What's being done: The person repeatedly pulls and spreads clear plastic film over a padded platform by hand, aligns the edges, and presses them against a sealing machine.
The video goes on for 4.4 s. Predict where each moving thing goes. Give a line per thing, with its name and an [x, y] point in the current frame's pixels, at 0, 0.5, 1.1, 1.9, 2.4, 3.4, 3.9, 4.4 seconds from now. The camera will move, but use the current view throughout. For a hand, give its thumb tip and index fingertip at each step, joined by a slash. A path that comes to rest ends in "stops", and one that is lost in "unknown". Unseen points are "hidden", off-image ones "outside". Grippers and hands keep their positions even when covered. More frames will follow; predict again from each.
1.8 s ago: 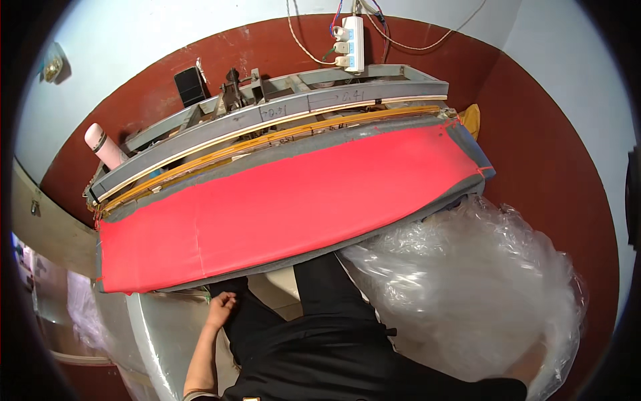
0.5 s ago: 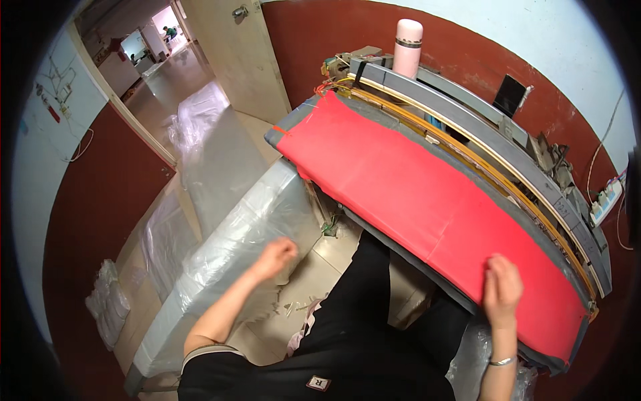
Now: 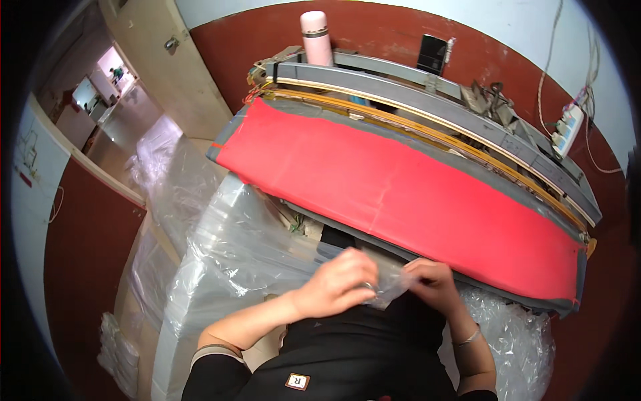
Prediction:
clear plastic film sheet: [275, 263] [339, 268] [386, 265] [402, 240] [379, 231] [370, 196] [418, 217] [418, 217]
large clear plastic film sheet: [190, 226] [190, 226] hidden hidden hidden [192, 297] [199, 283] [370, 255]
left hand: [375, 295]/[379, 280] [403, 234]/[403, 233] [199, 145]/[200, 143] [245, 126]/[239, 116] [222, 138]/[217, 129] [155, 354]/[155, 353] [300, 226]/[318, 195] [321, 109]/[317, 111]
right hand: [404, 289]/[405, 283] [454, 316]/[457, 304] [577, 289]/[575, 287] [536, 254]/[545, 243] [545, 252]/[561, 238] [553, 202]/[558, 193] [343, 262]/[344, 192] [505, 283]/[503, 277]

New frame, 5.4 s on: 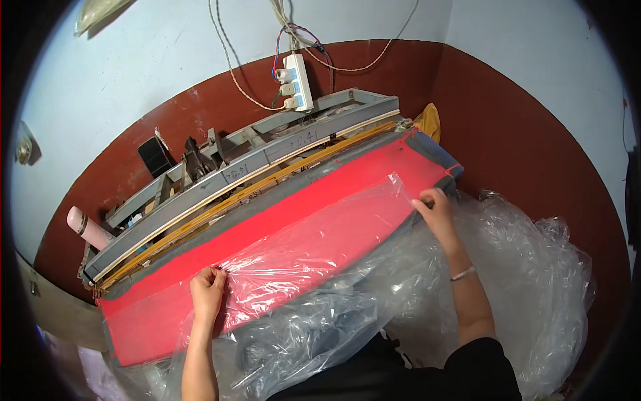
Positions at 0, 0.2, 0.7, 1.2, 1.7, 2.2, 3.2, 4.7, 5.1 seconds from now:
clear plastic film sheet: [285, 273] [290, 271] [294, 271] [295, 271] [296, 272] [298, 273] [270, 297] [262, 292] [274, 282]
large clear plastic film sheet: [295, 321] [294, 319] [296, 318] [296, 319] [296, 319] [297, 320] [296, 333] [246, 321] [256, 302]
left hand: [224, 272]/[222, 281] [221, 271]/[220, 280] [223, 272]/[220, 280] [222, 273]/[220, 281] [223, 274]/[220, 281] [224, 274]/[220, 281] [232, 352]/[245, 346] [95, 310]/[97, 308] [106, 289]/[109, 293]
right hand: [416, 201]/[425, 200] [396, 191]/[407, 190] [397, 199]/[403, 184] [396, 205]/[402, 183] [400, 197]/[403, 184] [400, 194]/[403, 190] [410, 164]/[410, 165] [447, 125]/[446, 126] [397, 127]/[399, 130]

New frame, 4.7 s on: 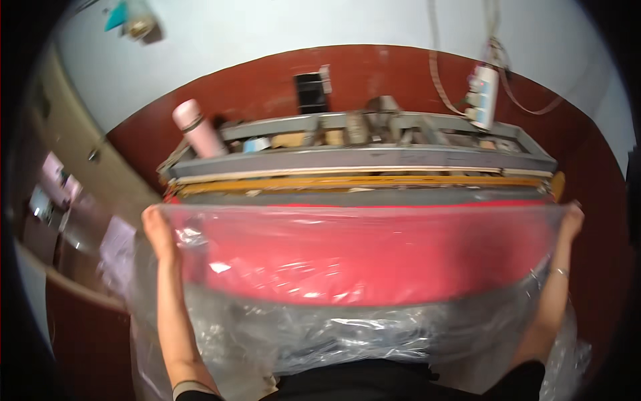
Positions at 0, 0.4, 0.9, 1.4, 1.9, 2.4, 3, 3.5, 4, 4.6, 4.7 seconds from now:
clear plastic film sheet: [351, 271] [368, 259] [364, 252] [341, 268] [262, 326] [350, 326] [339, 327] [374, 281] [387, 267] [351, 278] [350, 273]
large clear plastic film sheet: [335, 306] [351, 286] [348, 284] [327, 304] [243, 348] [292, 326] [310, 335] [381, 326] [435, 320] [363, 329] [339, 319]
left hand: [163, 212]/[167, 210] [185, 192]/[187, 197] [181, 193]/[181, 195] [181, 226]/[181, 224] [176, 292]/[173, 286] [277, 342]/[277, 338] [171, 298]/[170, 298] [175, 211]/[168, 204] [480, 274]/[475, 268] [234, 328]/[239, 328] [175, 284]/[180, 285]
right hand: [582, 205]/[580, 205] [546, 181]/[546, 186] [552, 183]/[552, 185] [566, 206]/[567, 208] [256, 257]/[257, 234] [521, 221]/[520, 223] [554, 219]/[552, 222] [557, 217]/[558, 220] [558, 211]/[558, 216] stops

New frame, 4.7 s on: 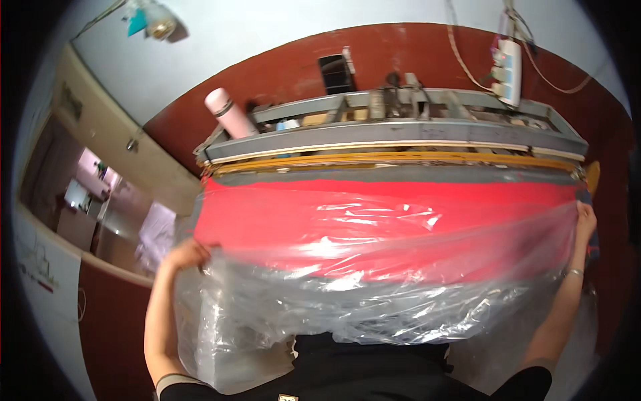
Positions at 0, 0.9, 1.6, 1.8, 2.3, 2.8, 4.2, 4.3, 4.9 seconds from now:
clear plastic film sheet: [371, 256] [348, 255] [379, 250] [383, 238] [375, 242] [322, 254] [380, 247] stops
large clear plastic film sheet: [356, 296] [328, 279] [359, 274] [368, 260] [357, 265] [303, 278] [346, 274] [350, 268] [349, 270]
left hand: [196, 262]/[201, 263] [250, 202]/[240, 193] [216, 182]/[218, 185] [220, 174]/[221, 178] [217, 176]/[218, 175] [188, 204]/[183, 203] [254, 168]/[256, 172] [253, 165]/[255, 171] [246, 167]/[248, 176]
right hand: [575, 198]/[574, 200] [598, 212]/[595, 210] [563, 172]/[562, 176] [555, 163]/[555, 169] [563, 164]/[566, 163] [368, 190]/[376, 187] [541, 167]/[541, 171] [535, 161]/[536, 166] [536, 164]/[540, 165]

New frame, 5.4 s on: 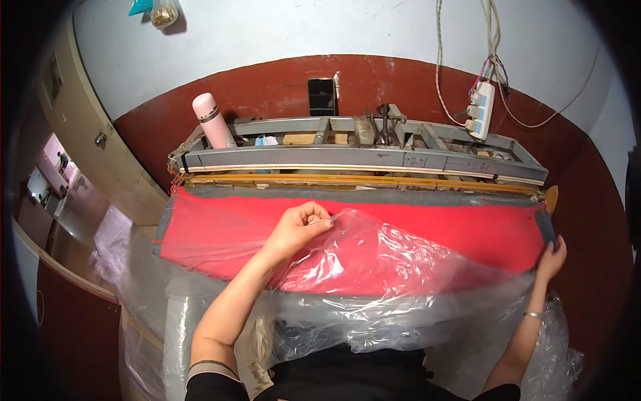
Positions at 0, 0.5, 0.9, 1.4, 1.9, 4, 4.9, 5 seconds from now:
clear plastic film sheet: [371, 291] [343, 306] [342, 308] [343, 305] [334, 293] [364, 261] [324, 271] [332, 276]
large clear plastic film sheet: [320, 286] [288, 290] [282, 293] [275, 278] [314, 316] [348, 277] [309, 294] [312, 296]
left hand: [326, 221]/[324, 221] [329, 239]/[321, 239] [329, 242]/[316, 241] [349, 278]/[352, 267] [168, 296]/[173, 293] [208, 181]/[208, 184] [193, 227]/[190, 227] [212, 243]/[203, 232]
right hand: [550, 240]/[557, 233] [350, 253]/[345, 240] [346, 249]/[345, 247] [359, 217]/[355, 220] [526, 214]/[523, 217] [520, 191]/[521, 193] [412, 209]/[416, 211] [457, 207]/[461, 209]

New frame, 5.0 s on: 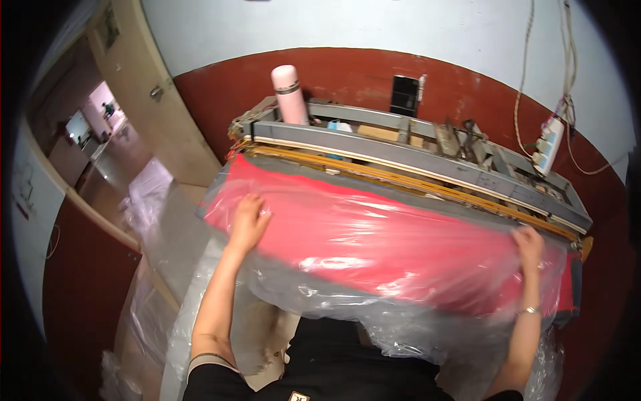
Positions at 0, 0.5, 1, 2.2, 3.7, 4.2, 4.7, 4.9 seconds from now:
clear plastic film sheet: [386, 276] [395, 287] [403, 283] [414, 274] [361, 291] [439, 321] [463, 317] [457, 308]
large clear plastic film sheet: [361, 291] [371, 308] [378, 303] [396, 292] [342, 308] [359, 264] [360, 268] [357, 262]
left hand: [269, 214]/[262, 201] [315, 232]/[304, 198] [301, 176]/[295, 169] [270, 165]/[271, 164] [310, 243]/[299, 221] [208, 186]/[206, 184] [238, 179]/[226, 167] [228, 168]/[221, 166]
right hand: [513, 236]/[516, 240] [556, 280]/[558, 288] [562, 285]/[562, 293] [561, 235]/[558, 238] [369, 181]/[363, 184] [562, 241]/[556, 246] [573, 267]/[576, 272] [573, 264]/[577, 267]

